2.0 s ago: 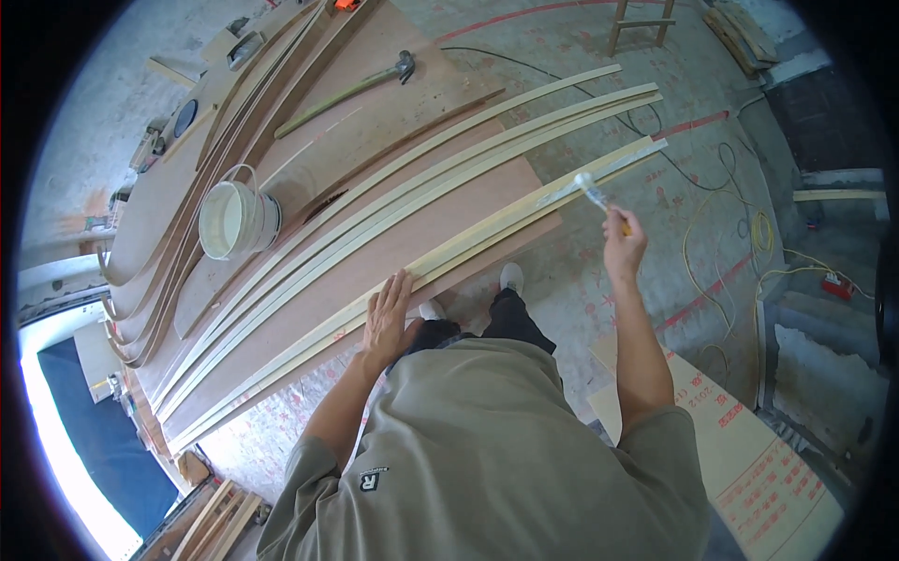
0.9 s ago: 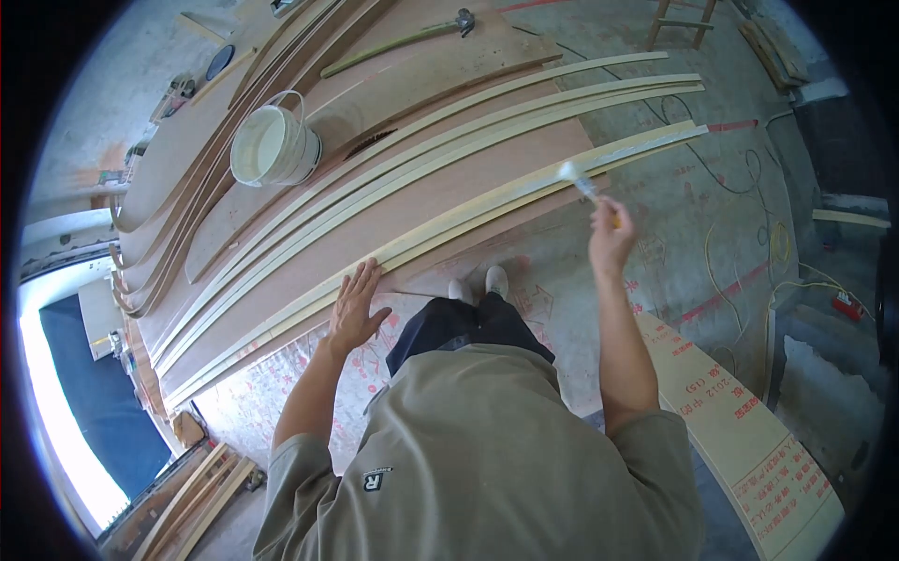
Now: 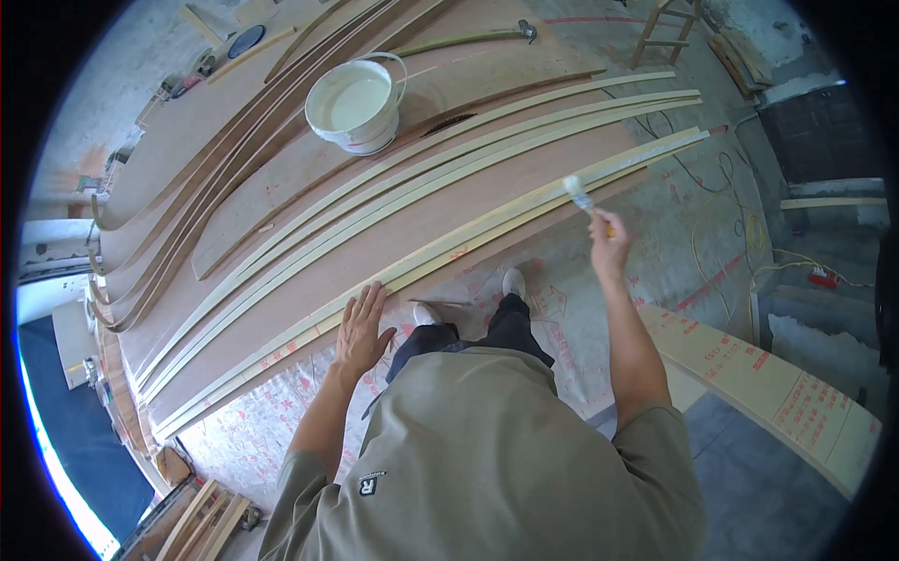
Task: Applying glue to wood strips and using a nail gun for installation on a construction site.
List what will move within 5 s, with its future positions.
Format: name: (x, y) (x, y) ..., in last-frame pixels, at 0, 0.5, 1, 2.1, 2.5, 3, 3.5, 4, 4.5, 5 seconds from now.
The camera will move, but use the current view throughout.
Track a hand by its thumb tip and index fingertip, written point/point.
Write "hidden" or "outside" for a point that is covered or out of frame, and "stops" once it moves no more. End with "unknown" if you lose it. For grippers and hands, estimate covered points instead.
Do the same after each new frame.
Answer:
small glue brush with yellow handle: (589, 208) (535, 235) (568, 217) (434, 287) (470, 271) (495, 250) (502, 247) (425, 280) (361, 97) (402, 84)
left hand: (395, 330)/(386, 289) (393, 330)/(383, 288) (393, 329)/(383, 288) (368, 337)/(361, 298) (320, 364)/(312, 331) (319, 363)/(312, 331) (316, 363)/(311, 333) (314, 361)/(309, 332) (304, 354)/(293, 331) (291, 361)/(281, 342)
right hand: (599, 217)/(595, 213) (549, 256)/(546, 247) (569, 235)/(568, 229) (455, 298)/(451, 290) (474, 293)/(475, 283) (492, 273)/(492, 262) (517, 263)/(517, 255) (450, 291)/(448, 279) (363, 94)/(370, 89) (434, 75)/(430, 89)

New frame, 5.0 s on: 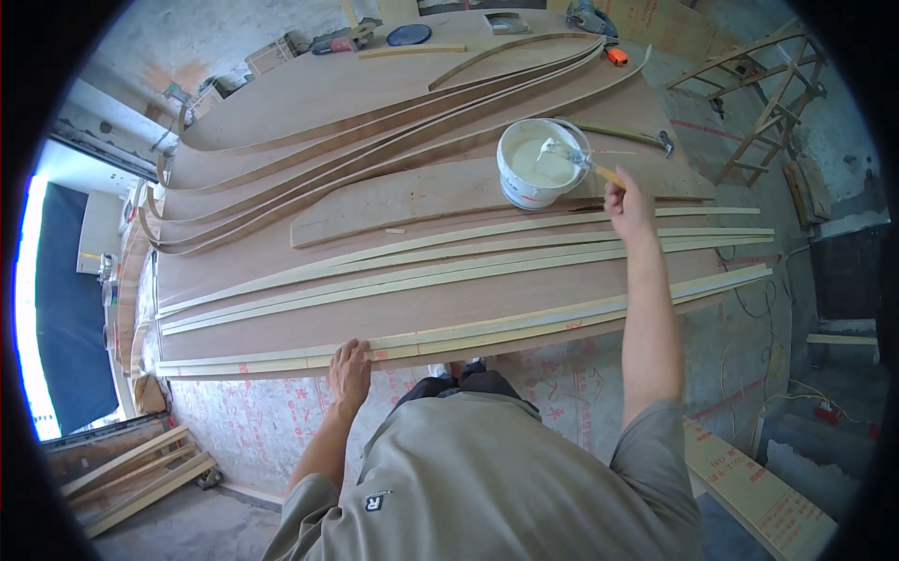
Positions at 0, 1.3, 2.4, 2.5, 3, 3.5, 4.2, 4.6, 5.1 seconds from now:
small glue brush with yellow handle: (586, 163) (540, 327) (468, 361) (414, 370) (535, 345) (520, 352) (397, 367) (407, 369) (370, 335)
left hand: (367, 363)/(365, 342) (372, 352)/(377, 335) (318, 380)/(324, 352) unknown
right hand: (615, 169)/(606, 179) (550, 359)/(548, 345) (469, 380)/(473, 375) (427, 386)/(430, 381) (530, 362)/(534, 359) (511, 369)/(515, 365) (393, 387)/(398, 386) (404, 383)/(408, 381) (375, 362)/(382, 356)

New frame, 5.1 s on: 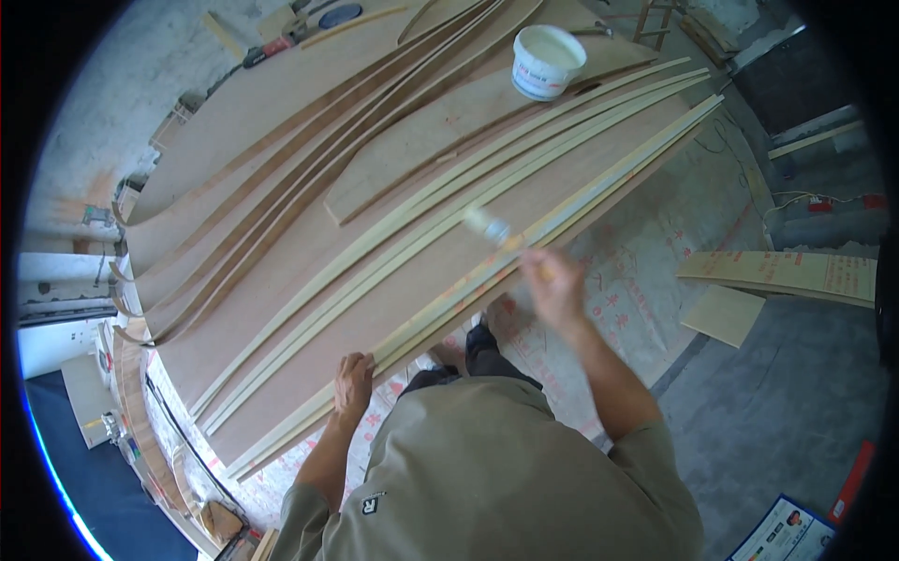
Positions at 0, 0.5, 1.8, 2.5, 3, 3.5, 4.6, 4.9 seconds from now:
small glue brush with yellow handle: (506, 238) (559, 54) (577, 53) (540, 273) (565, 252) (512, 288) (464, 330) (485, 311)
left hand: (372, 370)/(372, 356) (458, 306)/(459, 291) (412, 343)/(410, 325) (407, 347)/(405, 331) (390, 359)/(388, 345) (388, 360)/(386, 345) (340, 396)/(337, 383) (338, 396)/(335, 384)
right hand: (526, 261)/(528, 253) (561, 49)/(565, 48) (591, 71)/(590, 67) (559, 285)/(557, 279) (576, 266)/(577, 261) (531, 299)/(531, 292) (478, 345)/(479, 338) (497, 323)/(500, 316)

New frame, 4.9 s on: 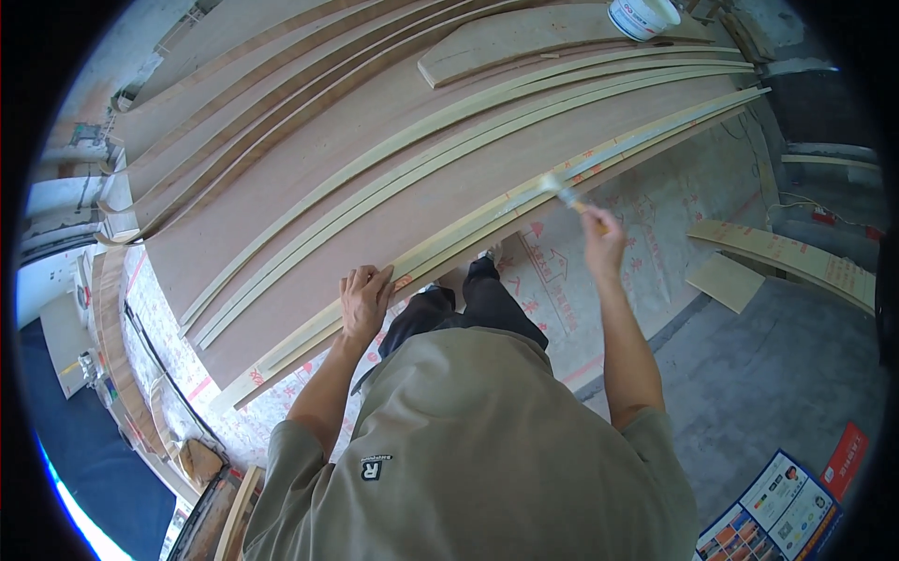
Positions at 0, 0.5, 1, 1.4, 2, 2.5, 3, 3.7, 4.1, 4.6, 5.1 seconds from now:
small glue brush with yellow handle: (575, 202) (522, 238) (557, 203) (678, 12) (672, 7) (665, 26) (666, 97) (439, 294) (486, 256) (573, 213) (572, 195)
left hand: (391, 285)/(390, 270) (400, 283)/(400, 268) (433, 260)/(434, 248) (430, 266)/(430, 252) (434, 264)/(432, 249) (435, 263)/(433, 252) (423, 274)/(419, 259) (321, 336)/(314, 325) stops
right hand: (588, 215)/(588, 210) (539, 250)/(541, 243) (581, 218)/(582, 211) (683, 15)/(686, 17) (686, 12)/(683, 18) (672, 38)/(673, 38) (679, 124)/(675, 119) (463, 305)/(461, 294) (498, 277)/(498, 271) (574, 227)/(574, 222) (583, 209)/(583, 204)

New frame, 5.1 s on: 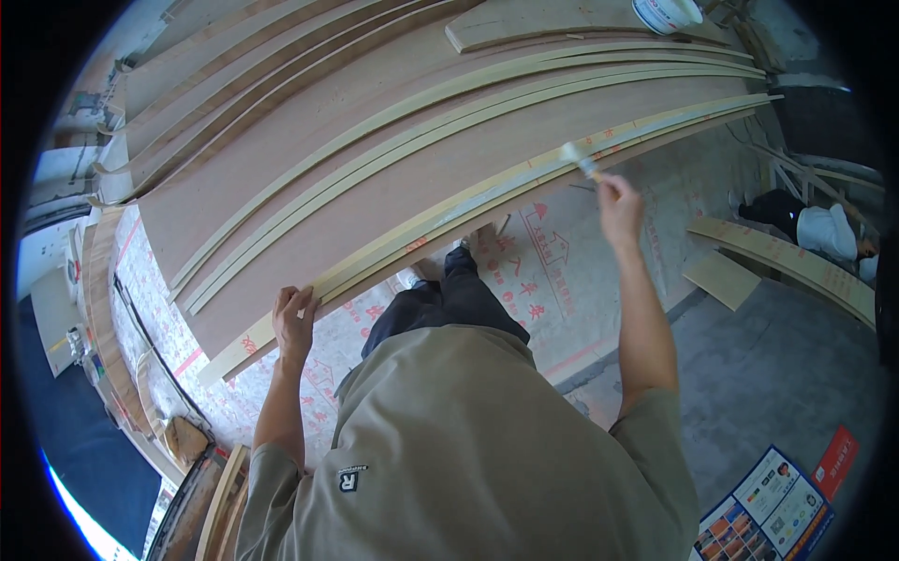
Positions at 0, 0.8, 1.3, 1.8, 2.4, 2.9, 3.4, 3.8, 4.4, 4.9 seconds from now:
small glue brush with yellow handle: (590, 170) (627, 161) (715, 21) (671, 10) (682, 22) (719, 20) (440, 273) (384, 295) (447, 250) (506, 226)
left hand: (314, 302)/(309, 291) (312, 306)/(305, 296) (296, 326)/(275, 312) (342, 366)/(345, 382) (332, 350)/(331, 356) (301, 318)/(285, 313) (325, 314)/(319, 291) (319, 306)/(315, 289) stops
right hand: (601, 184)/(601, 180) (624, 183)/(623, 178) (720, 39)/(720, 44) (674, 2)/(680, 7) (688, 39)/(689, 36) (721, 45)/(715, 42) (462, 296)/(466, 282) (396, 320)/(403, 309) (454, 276)/(460, 270) (503, 245)/(508, 241)

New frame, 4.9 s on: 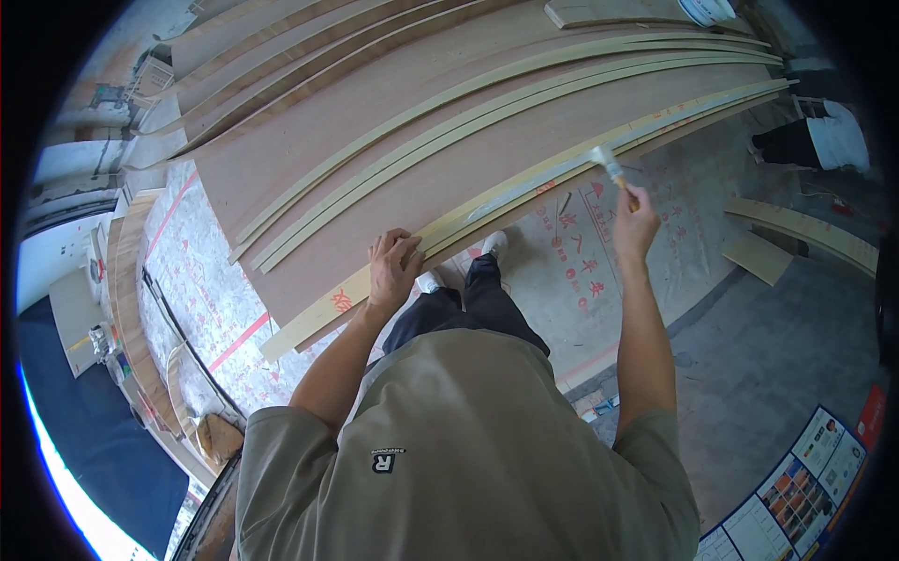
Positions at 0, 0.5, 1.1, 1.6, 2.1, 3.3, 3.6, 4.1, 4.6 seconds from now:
small glue brush with yellow handle: (617, 175) (492, 236) (472, 250) (425, 290) (470, 249) (734, 7) stops
left hand: (419, 257)/(416, 241) (400, 268)/(394, 244) (355, 296)/(352, 281) (349, 298)/(348, 286) (350, 294)/(350, 281) (589, 176)/(581, 132) (600, 173)/(600, 135) (548, 195)/(554, 153) (470, 270)/(463, 208)
right hand: (617, 191)/(617, 189) (502, 264)/(505, 256) (491, 269)/(494, 263) (455, 297)/(457, 290) (496, 263)/(500, 258) (732, 8)/(730, 11) (728, 8)/(734, 15) (734, 115)/(723, 120) (730, 107)/(717, 98)

